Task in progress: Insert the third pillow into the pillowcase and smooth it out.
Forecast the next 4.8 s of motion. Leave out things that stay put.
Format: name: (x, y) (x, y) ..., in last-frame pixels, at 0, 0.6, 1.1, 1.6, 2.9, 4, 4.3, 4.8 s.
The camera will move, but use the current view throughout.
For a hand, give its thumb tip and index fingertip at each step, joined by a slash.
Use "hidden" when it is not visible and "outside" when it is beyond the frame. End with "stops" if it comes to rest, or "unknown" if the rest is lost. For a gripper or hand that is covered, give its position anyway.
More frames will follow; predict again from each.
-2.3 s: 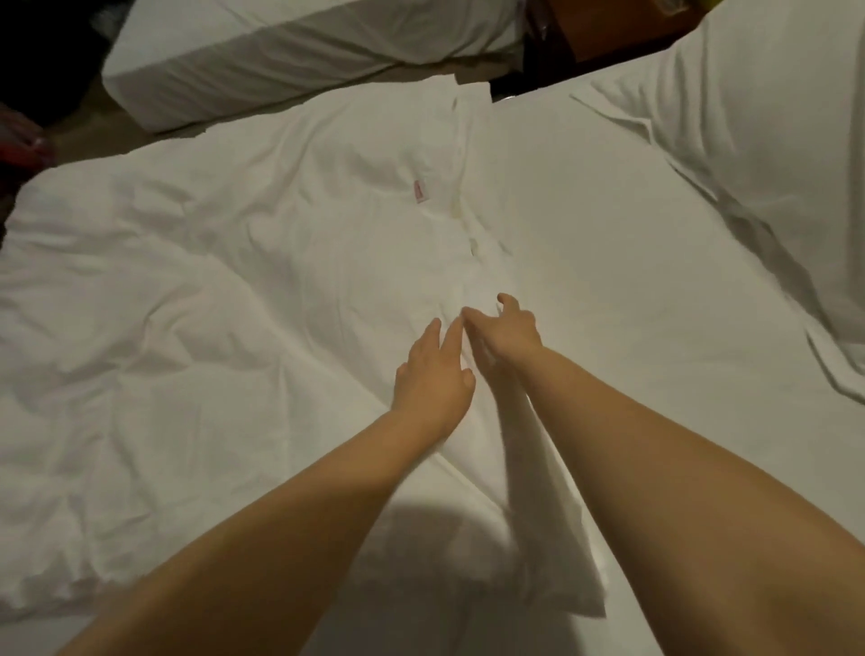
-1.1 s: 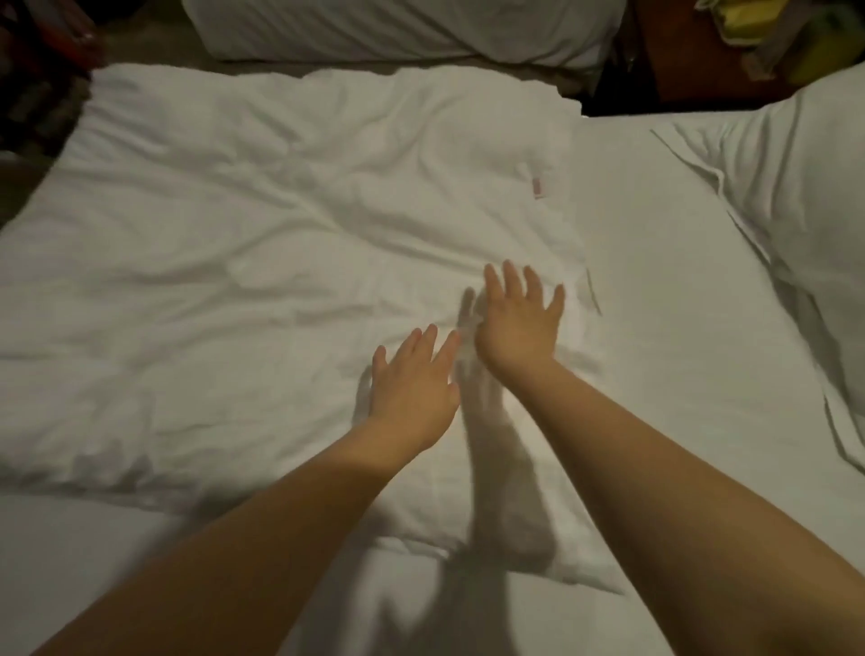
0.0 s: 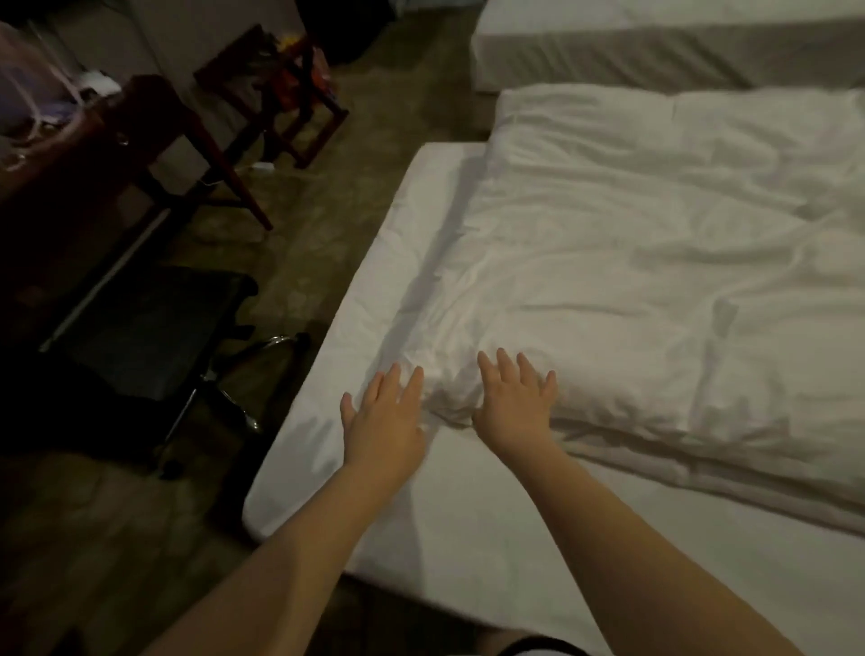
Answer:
left hand: (426, 416)/(417, 358) (374, 309)/(398, 272) (284, 223)/(305, 180) (329, 102)/(347, 68) (516, 39)/(537, 39) (567, 42)/(563, 50) (668, 1)/outside (858, 23)/outside
right hand: (482, 402)/(484, 344) (416, 316)/(449, 277) (297, 229)/(333, 195) (356, 107)/(382, 82) (508, 70)/(521, 76) (521, 67)/(530, 69) (652, 13)/outside (842, 39)/outside

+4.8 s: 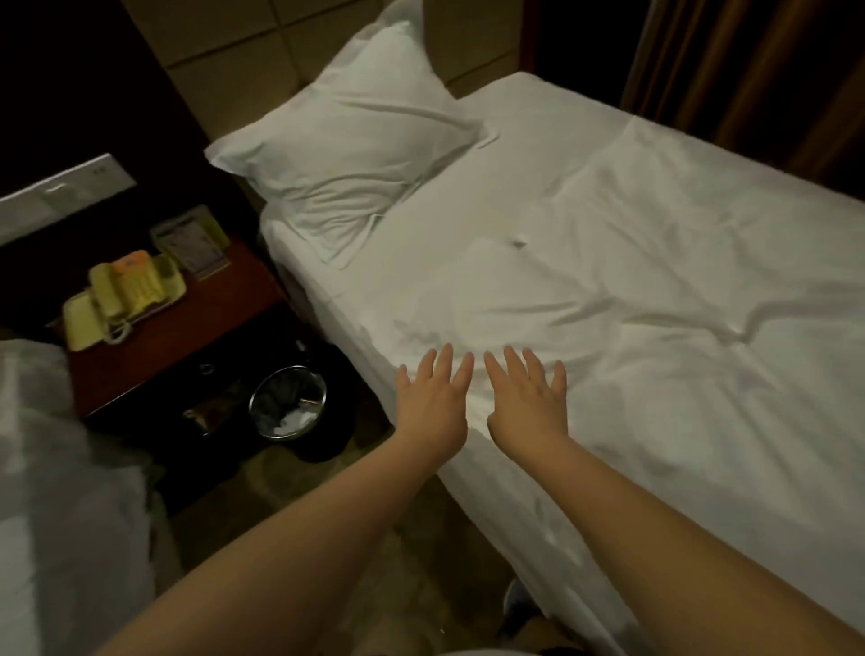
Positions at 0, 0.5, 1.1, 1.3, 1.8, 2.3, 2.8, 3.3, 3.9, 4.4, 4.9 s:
white duvet: (689, 358) (689, 358) (625, 347) (612, 331) (563, 316) (610, 336) (636, 431) (630, 424) (668, 420) (695, 374) (599, 514)
left hand: (457, 402)/(466, 340) (383, 319)/(386, 288) (430, 319)/(424, 316) (431, 289)/(433, 295) (394, 300)/(403, 273) (441, 433)/(492, 410) (529, 488)/(582, 475) (557, 445)/(581, 442) (579, 445)/(594, 435) (580, 438)/(600, 432) (467, 584)/(498, 565)
right hand: (492, 403)/(488, 341) (395, 325)/(414, 284) (410, 348)/(437, 310) (398, 309)/(439, 291) (384, 331)/(407, 304) (493, 469)/(533, 434) (586, 583)/(627, 525) (634, 541)/(643, 517) (599, 553)/(640, 505) (688, 533)/(697, 527) outside

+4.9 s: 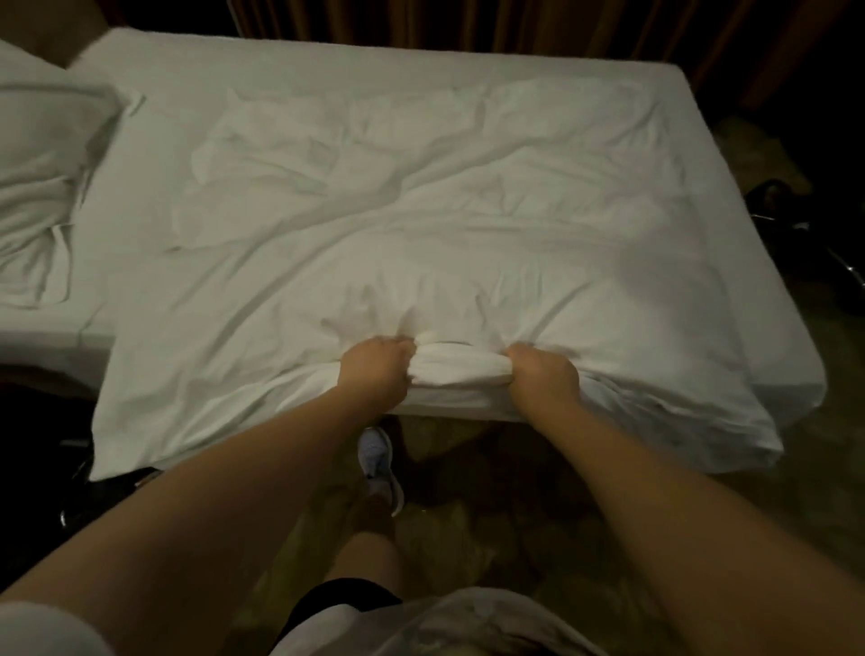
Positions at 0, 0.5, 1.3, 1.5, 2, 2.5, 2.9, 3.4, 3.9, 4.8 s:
white duvet: (439, 250) (454, 290) (467, 109) (461, 98) (449, 143) (445, 161) (445, 161) (459, 147) (444, 55) (507, 110)
left hand: (404, 367)/(413, 344) (394, 404)/(405, 375) (408, 13)/(410, 11) (411, 31)/(415, 19) (432, 110)/(424, 114) (431, 128)/(425, 136) (432, 125)/(427, 129) (438, 111)/(431, 98) outside (679, 75)/(676, 44)
right hand: (511, 355)/(515, 355) (538, 399)/(531, 391) (517, 19)/(509, 11) (499, 41)/(495, 22) (463, 100)/(464, 103) (461, 132)/(465, 140) (459, 128)/(463, 138) (477, 130)/(477, 120) outside (693, 83)/(704, 97)

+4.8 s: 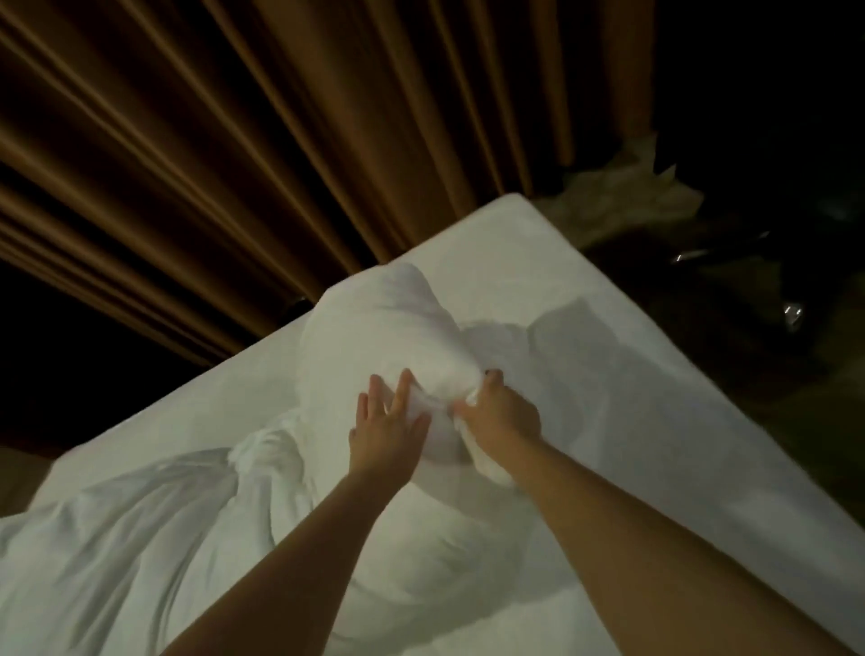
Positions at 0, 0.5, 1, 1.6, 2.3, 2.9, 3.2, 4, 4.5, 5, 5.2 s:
white duvet: (277, 521) (342, 510) (362, 475) (325, 500) (325, 500) (325, 500) (325, 500) (292, 503) (314, 518) (329, 523) (329, 523)
left hand: (426, 408)/(405, 365) (459, 352)/(443, 324) (478, 364)/(475, 347) (472, 403)/(456, 374) outside outside outside outside (77, 595)/(96, 578) (87, 616)/(75, 596) (21, 639)/(17, 611)
right hand: (453, 396)/(489, 377) (488, 365)/(488, 331) (483, 379)/(484, 352) (479, 403)/(476, 370) outside/(56, 570) outside outside (13, 625)/(31, 581) (88, 559)/(101, 532) (80, 587)/(96, 558) (6, 607)/(30, 569)

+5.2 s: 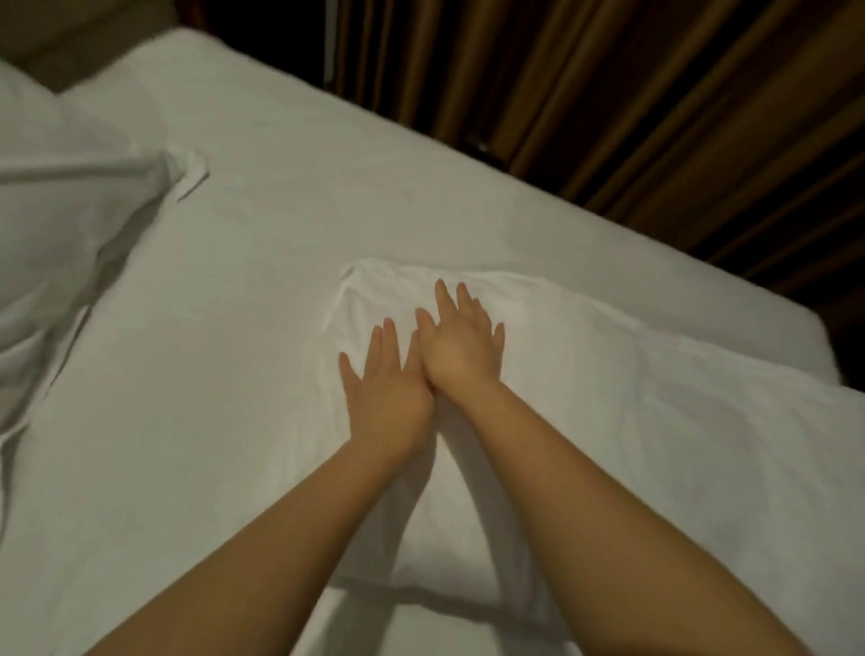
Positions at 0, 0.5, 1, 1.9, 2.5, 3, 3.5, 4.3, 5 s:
left hand: (434, 368)/(416, 318) outside outside outside (735, 422)/(715, 377) (615, 371)/(602, 345) (637, 448)/(617, 422) (625, 570)/(603, 520) outside/(842, 502)
right hand: (424, 306)/(443, 277) outside outside outside (757, 414)/(777, 378) (617, 375)/(627, 353) (652, 431)/(660, 402) (638, 560)/(624, 524) outside

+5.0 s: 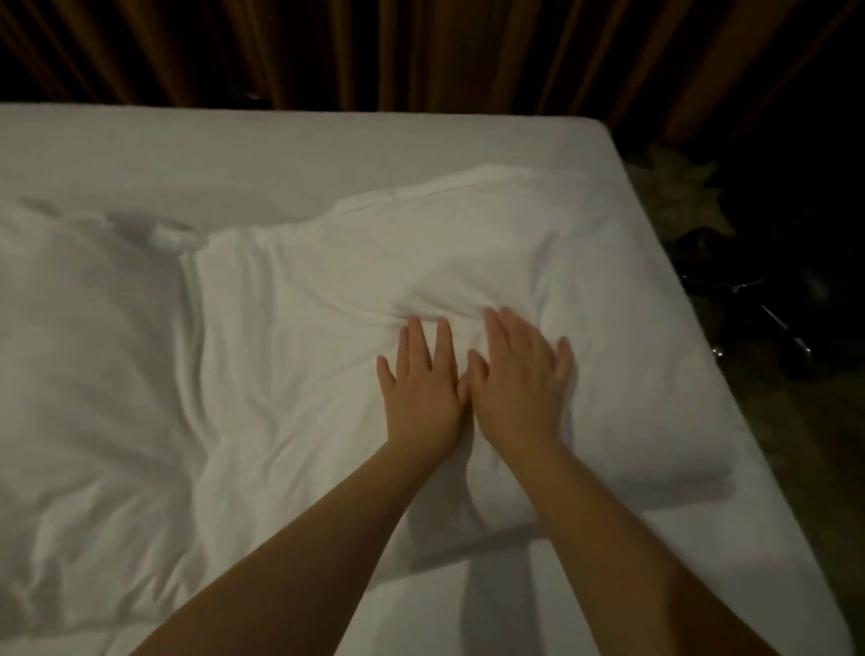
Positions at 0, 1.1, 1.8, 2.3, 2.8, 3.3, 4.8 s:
white duvet: (284, 392) (336, 389) (33, 453) outside outside outside outside
left hand: (466, 360)/(437, 314) (582, 325)/(567, 290) outside unknown
right hand: (478, 351)/(495, 311) (592, 313)/(595, 336) unknown

